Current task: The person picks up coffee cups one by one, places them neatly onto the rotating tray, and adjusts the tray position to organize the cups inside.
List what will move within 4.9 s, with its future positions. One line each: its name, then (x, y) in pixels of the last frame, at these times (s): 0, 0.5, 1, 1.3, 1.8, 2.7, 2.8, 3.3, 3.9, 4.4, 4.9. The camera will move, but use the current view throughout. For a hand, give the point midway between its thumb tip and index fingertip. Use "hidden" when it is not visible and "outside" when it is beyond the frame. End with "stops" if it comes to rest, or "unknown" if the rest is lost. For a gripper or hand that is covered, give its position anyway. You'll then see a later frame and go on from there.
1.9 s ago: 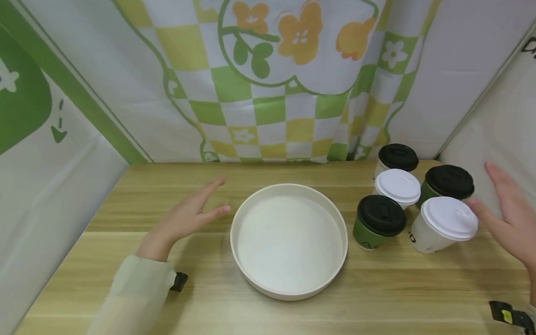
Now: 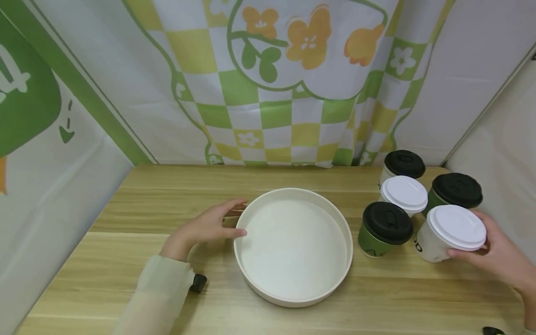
white paper cup with white lid: (450, 233) (447, 233) (448, 231) (450, 228) (458, 222) (468, 196) (468, 190) (450, 179) (415, 177) (392, 182) (364, 194)
right hand: (440, 229) (437, 228) (440, 226) (442, 222) (449, 217) (460, 194) (458, 188) (439, 177) (407, 176) (384, 182) (359, 192)

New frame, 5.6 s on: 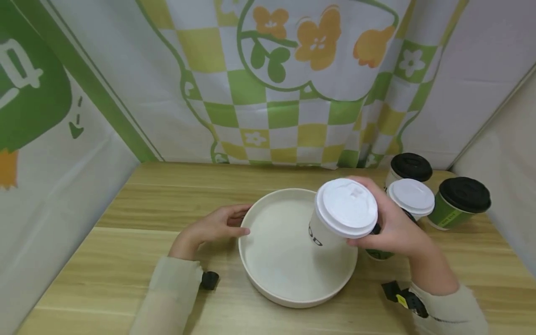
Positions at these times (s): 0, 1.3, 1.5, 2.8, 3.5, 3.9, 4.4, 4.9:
white paper cup with white lid: (343, 213) (305, 248) (302, 252) (295, 265) stops
right hand: (336, 209) (298, 243) (295, 248) (287, 262) (299, 253) (312, 249) (317, 235) (335, 227)

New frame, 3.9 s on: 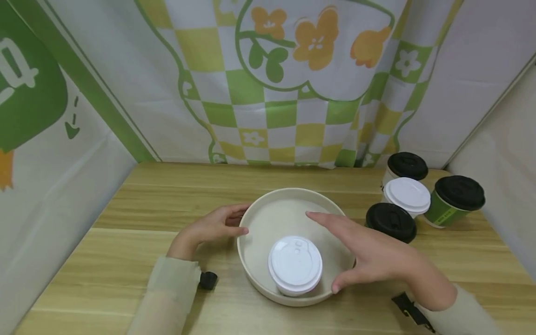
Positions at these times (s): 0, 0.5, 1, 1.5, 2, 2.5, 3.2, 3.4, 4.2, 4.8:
right hand: (311, 248) (316, 233) (333, 225) (359, 209) (387, 194) (409, 186) (426, 186) (432, 187) (446, 186) (451, 190)

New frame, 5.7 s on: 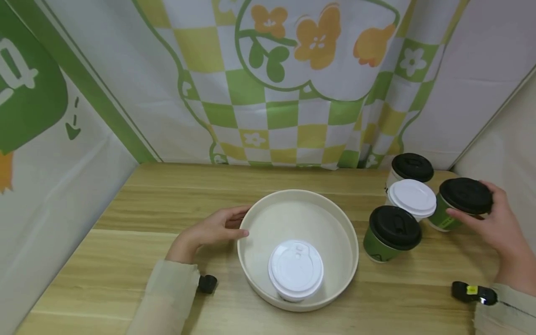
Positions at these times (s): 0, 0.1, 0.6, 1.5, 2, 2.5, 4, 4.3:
green paper cup with black lid: (460, 204) (460, 204) (468, 201) (478, 193) (482, 189) (484, 187) hidden hidden
right hand: (452, 194) (453, 193) (460, 190) (470, 182) (475, 179) (477, 178) (443, 194) (433, 198)

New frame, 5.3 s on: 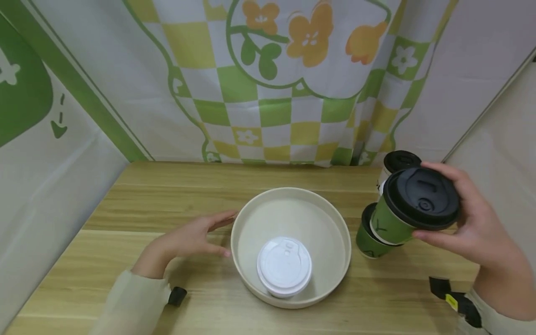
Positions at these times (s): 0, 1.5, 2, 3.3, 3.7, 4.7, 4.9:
white paper cup with white lid: (284, 267) (277, 265) (274, 264) stops
green paper cup with black lid: (415, 205) (399, 210) (393, 215) (336, 241) (331, 247) (326, 257) (325, 258)
right hand: (407, 200) (389, 206) (384, 210) (330, 236) (324, 242) (319, 252) (318, 253)

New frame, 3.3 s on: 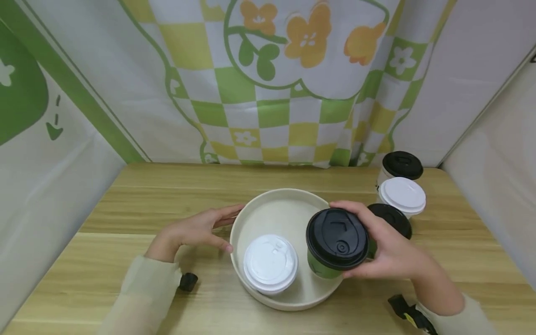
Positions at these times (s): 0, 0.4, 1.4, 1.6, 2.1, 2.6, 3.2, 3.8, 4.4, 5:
green paper cup with black lid: (335, 243) (330, 249) (325, 259) stops
right hand: (329, 237) (323, 244) (318, 254) (317, 255) (315, 256) (318, 255) (325, 253) (336, 242) (355, 228) (359, 225)

